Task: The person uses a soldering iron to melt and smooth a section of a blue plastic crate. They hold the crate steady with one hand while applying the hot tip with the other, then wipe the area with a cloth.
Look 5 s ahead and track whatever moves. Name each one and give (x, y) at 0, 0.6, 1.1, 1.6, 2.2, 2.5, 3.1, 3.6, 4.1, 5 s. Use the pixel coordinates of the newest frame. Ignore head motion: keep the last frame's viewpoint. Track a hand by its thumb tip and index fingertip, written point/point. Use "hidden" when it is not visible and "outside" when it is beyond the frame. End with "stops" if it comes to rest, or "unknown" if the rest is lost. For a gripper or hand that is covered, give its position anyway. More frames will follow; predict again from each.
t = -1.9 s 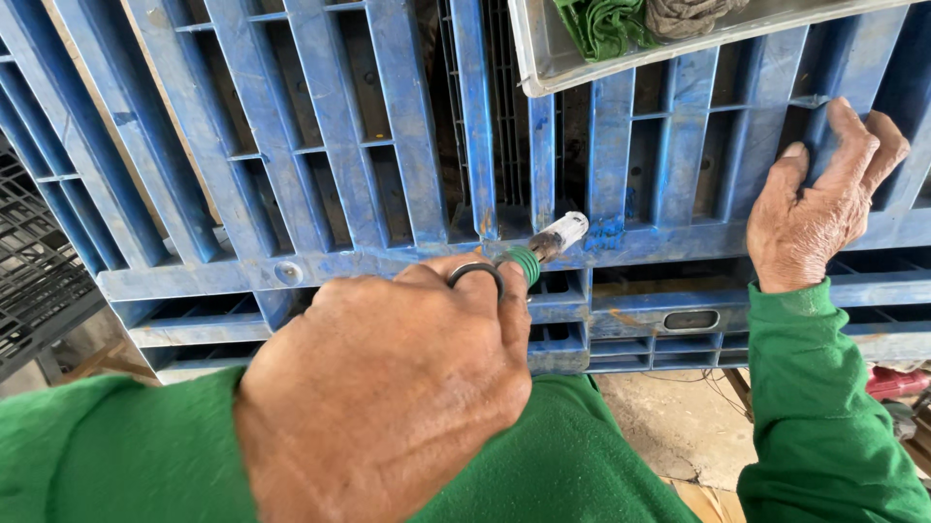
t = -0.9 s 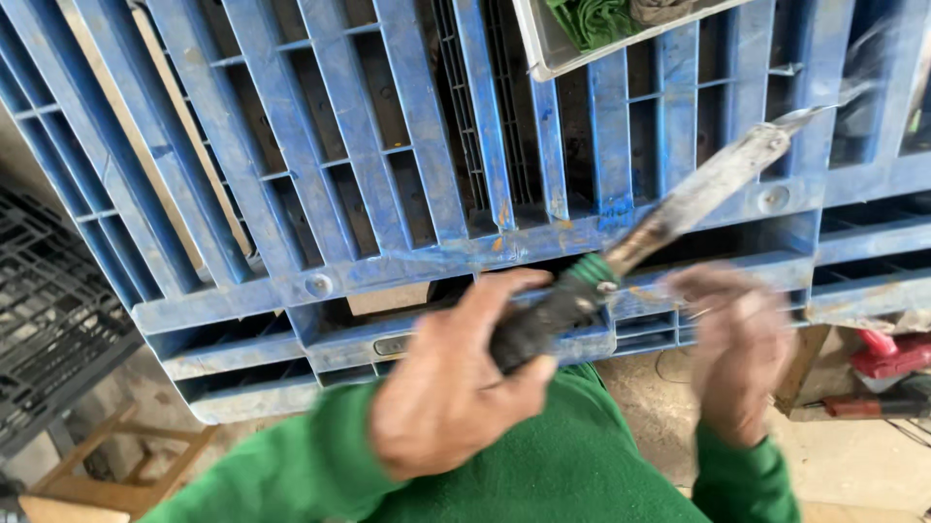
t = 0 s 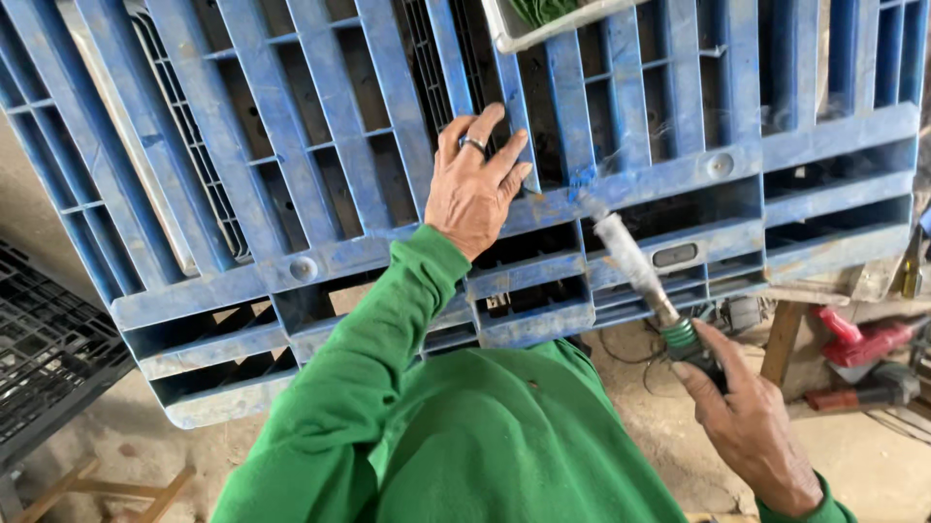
soldering iron with green and black handle: (673, 328) (681, 289) (692, 287) (755, 208) (794, 186) (796, 185) (802, 185) (805, 183) (809, 180) (790, 179)
crumpled grey-brown rag: outside outside outside outside outside outside (622, 76) (612, 177) (605, 176) (587, 180)
left hand: (524, 164)/(521, 130) (536, 163)/(530, 131) (531, 152)/(518, 109) outside outside outside unknown
right hand: (678, 361)/(698, 322) (691, 322)/(705, 276) (704, 322)/(717, 280) (736, 249)/(744, 226) (769, 215)/(778, 195) (769, 216)/(777, 195) (775, 215)/(781, 196) (781, 212)/(785, 199) (785, 210)/(788, 194) (770, 213)/(772, 191)

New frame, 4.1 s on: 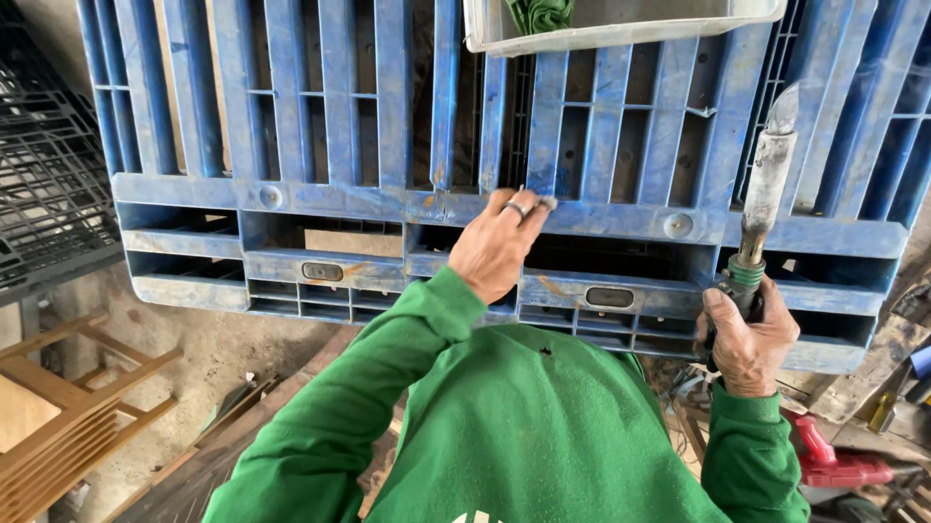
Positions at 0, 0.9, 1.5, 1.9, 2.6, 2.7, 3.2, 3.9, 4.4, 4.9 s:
soldering iron with green and black handle: (746, 263) (730, 257) (723, 259) (726, 260) (727, 253) (722, 254) (705, 278) (638, 266) (637, 267) (626, 274)
crumpled grey-brown rag: (547, 203) (525, 201) (507, 172) (512, 171) outside stops
left hand: (522, 230)/(543, 198) (506, 213)/(525, 188) (510, 186)/(499, 192) (510, 183)/(507, 183) (515, 77)/(494, 70) (472, 125)/(459, 119) (534, 140)/(497, 126) (534, 141)/(479, 130) (541, 125)/(527, 86) (561, 120)/(582, 51)
right hand: (711, 287)/(727, 273) (698, 286)/(713, 266) (693, 288)/(706, 269) (695, 287)/(707, 271) (695, 281)/(705, 267) (693, 281)/(702, 268) (672, 305)/(679, 295) (601, 281)/(611, 283) (603, 280)/(619, 275) (602, 287)/(623, 268)

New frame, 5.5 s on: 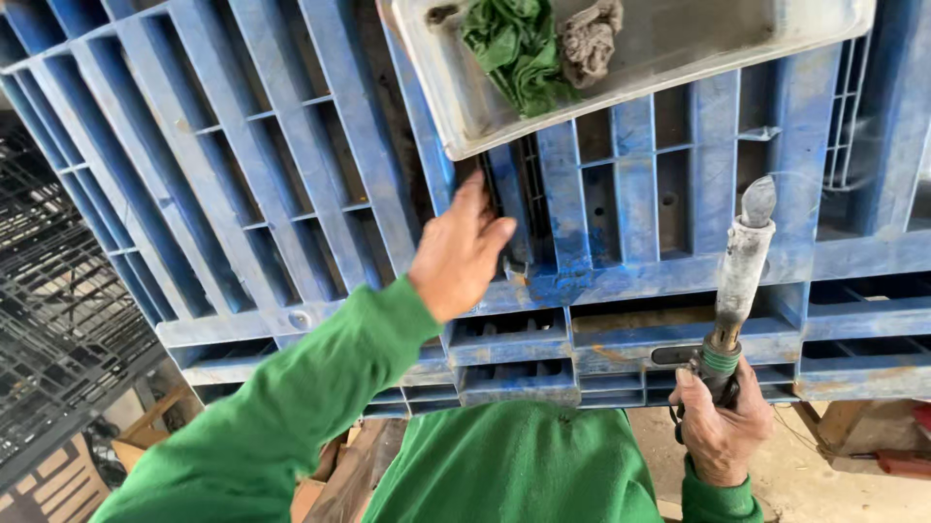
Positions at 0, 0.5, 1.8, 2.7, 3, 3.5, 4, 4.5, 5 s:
soldering iron with green and black handle: (722, 349) (716, 348) (719, 362) (716, 366) (718, 368) (715, 375) (715, 377) (710, 377) (716, 366)
narrow blue plastic strip: (505, 189) (515, 182) (496, 167) (495, 163) (496, 148) (502, 134) (489, 155) (503, 149) (500, 146)
left hand: (507, 217)/(485, 186) (527, 182)/(529, 200) (522, 160)/(518, 183) (514, 155)/(511, 178) (524, 169)/(513, 158) (526, 130)/(482, 133) (504, 149)/(515, 186) (531, 159)/(461, 117) (527, 163)/(484, 143)
right hand: (688, 367)/(711, 344) (681, 369)/(706, 343) (686, 379)/(717, 350) (681, 388)/(709, 356) (682, 394)/(707, 362) (679, 399)/(699, 370) (677, 394)/(693, 375) (687, 412)/(697, 380) (701, 404)/(709, 366)

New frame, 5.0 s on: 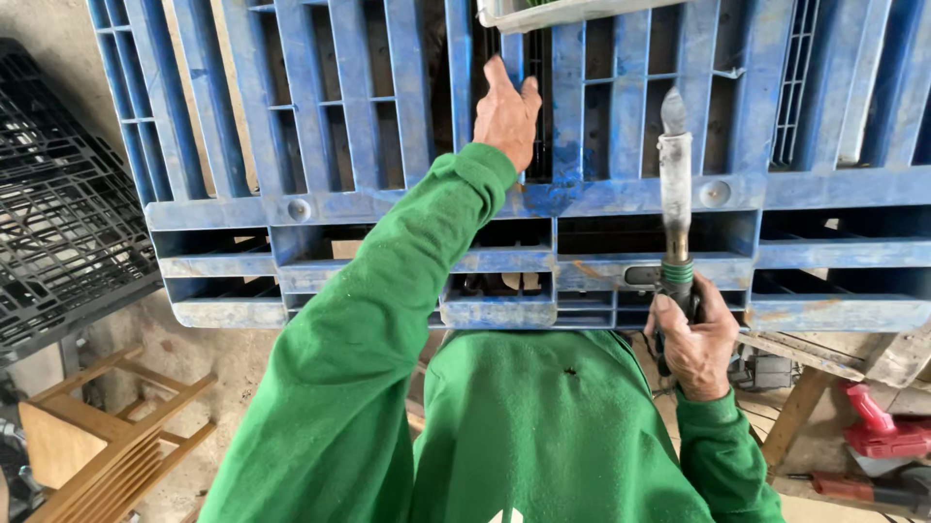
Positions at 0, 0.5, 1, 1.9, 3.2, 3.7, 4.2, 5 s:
soldering iron with green and black handle: (676, 266) (680, 274) (675, 358) (603, 320) (557, 306) (556, 310) (607, 326) (648, 333)
narrow blue plastic strip: (514, 70) (516, 74) (508, 100) (507, 97) (503, 102) (504, 103) (507, 106) (509, 109)
left hand: (534, 83)/(500, 68) (531, 89)/(488, 46) (527, 94)/(495, 34) (538, 134)/(497, 38) (522, 141)/(491, 41) (522, 138)/(490, 39) (528, 145)/(498, 41) (520, 152)/(509, 49)
right hand: (662, 297)/(671, 271) (665, 310)/(669, 285) (659, 416)/(697, 363) (603, 370)/(621, 312) (550, 362)/(574, 299) (546, 365)/(573, 300) (595, 374)/(629, 326) (669, 384)/(679, 330)

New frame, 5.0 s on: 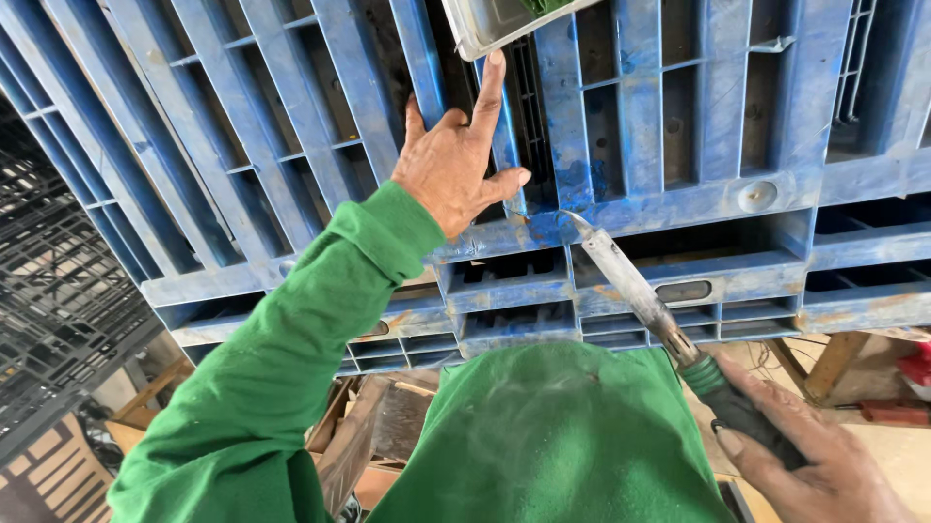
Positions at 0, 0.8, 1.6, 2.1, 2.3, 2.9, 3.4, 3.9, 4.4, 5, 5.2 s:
soldering iron with green and black handle: (698, 370) (634, 290) (628, 279) (639, 271) (641, 277) (637, 286) (620, 291) (631, 289) (632, 281) (659, 266) (670, 270)
left hand: (523, 180)/(489, 57) (496, 205)/(472, 55) (498, 205)/(476, 59) (500, 203)/(483, 60) (503, 201)/(483, 61) (499, 198)/(480, 63) stops
right hand: (729, 436)/(735, 364) (670, 335)/(677, 297) (652, 321)/(653, 273) (665, 302)/(656, 270) (671, 308)/(666, 273) (673, 324)/(661, 290) (640, 380)/(637, 293) (668, 379)/(657, 287) (678, 371)/(657, 285) (704, 347)/(690, 267) (723, 346)/(706, 271)

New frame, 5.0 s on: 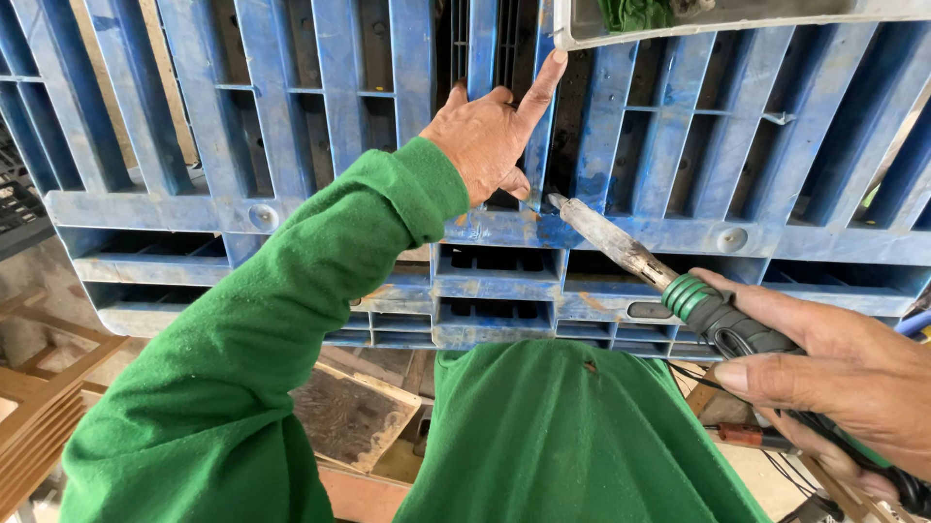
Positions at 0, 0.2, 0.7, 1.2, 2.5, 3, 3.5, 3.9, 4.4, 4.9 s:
soldering iron with green and black handle: (684, 293) (686, 298) (706, 261) (715, 255) (705, 261) (704, 292) (698, 305) (659, 337) (628, 336) (612, 346)
right hand: (728, 371)/(702, 298) (736, 372)/(711, 304) (787, 330)/(722, 261) (795, 311)/(729, 258) (766, 302)/(720, 262) (756, 336)/(712, 302) (740, 348)/(709, 313) (684, 400)/(667, 349) (642, 390)/(635, 336) (617, 400)/(627, 345)

